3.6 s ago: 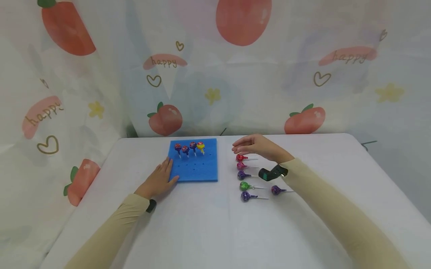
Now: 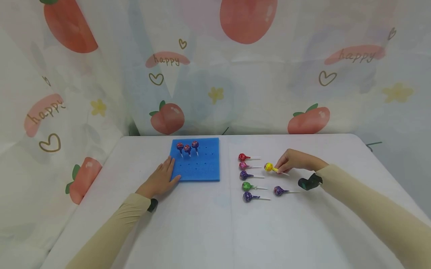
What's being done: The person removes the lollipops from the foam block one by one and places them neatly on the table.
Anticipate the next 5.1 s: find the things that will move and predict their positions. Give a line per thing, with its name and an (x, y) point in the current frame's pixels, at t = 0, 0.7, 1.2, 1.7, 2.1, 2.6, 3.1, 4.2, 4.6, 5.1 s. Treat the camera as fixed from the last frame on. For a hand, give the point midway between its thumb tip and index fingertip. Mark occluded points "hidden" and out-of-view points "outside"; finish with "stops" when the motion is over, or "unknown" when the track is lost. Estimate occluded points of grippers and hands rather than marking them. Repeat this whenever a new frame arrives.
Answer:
yellow lollipop: (271, 168) (275, 176) stops
right hand: (282, 171) (287, 177) (287, 176) (289, 172) (276, 157) (235, 140) (211, 141) (204, 150) (204, 151) (206, 147)

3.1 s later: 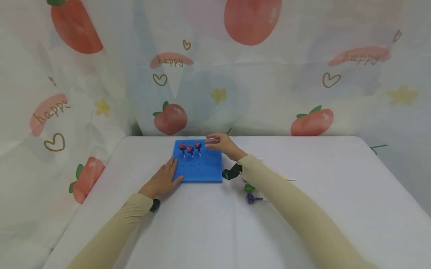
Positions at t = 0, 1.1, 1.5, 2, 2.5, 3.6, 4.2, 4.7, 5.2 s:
purple lollipop: (199, 147) (199, 147) (198, 148) (205, 142) (206, 140) (267, 156) (274, 169) stops
right hand: (214, 142) (207, 151) (207, 152) (209, 148) (211, 146) (280, 160) (289, 169) (288, 168) (289, 164)

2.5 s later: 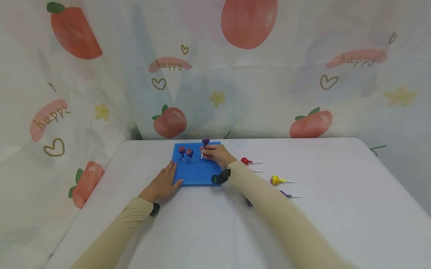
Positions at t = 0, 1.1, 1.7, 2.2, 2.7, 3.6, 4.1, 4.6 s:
purple lollipop: (205, 143) (266, 158) (273, 171) stops
right hand: (210, 149) (279, 162) (288, 171) (287, 170) (288, 166) (214, 147) (200, 154) (198, 155)

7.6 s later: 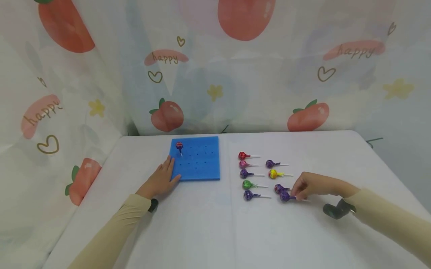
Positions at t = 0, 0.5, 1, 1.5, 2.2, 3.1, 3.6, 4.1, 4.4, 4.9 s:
purple lollipop: (180, 147) (180, 147) (180, 147) (180, 147) (180, 147) (180, 147) (180, 136) (194, 117) (204, 119) (243, 138)
right hand: (300, 198) (297, 200) (298, 190) (258, 150) (200, 144) (188, 151) (188, 140) (202, 124) (214, 126) (255, 139)

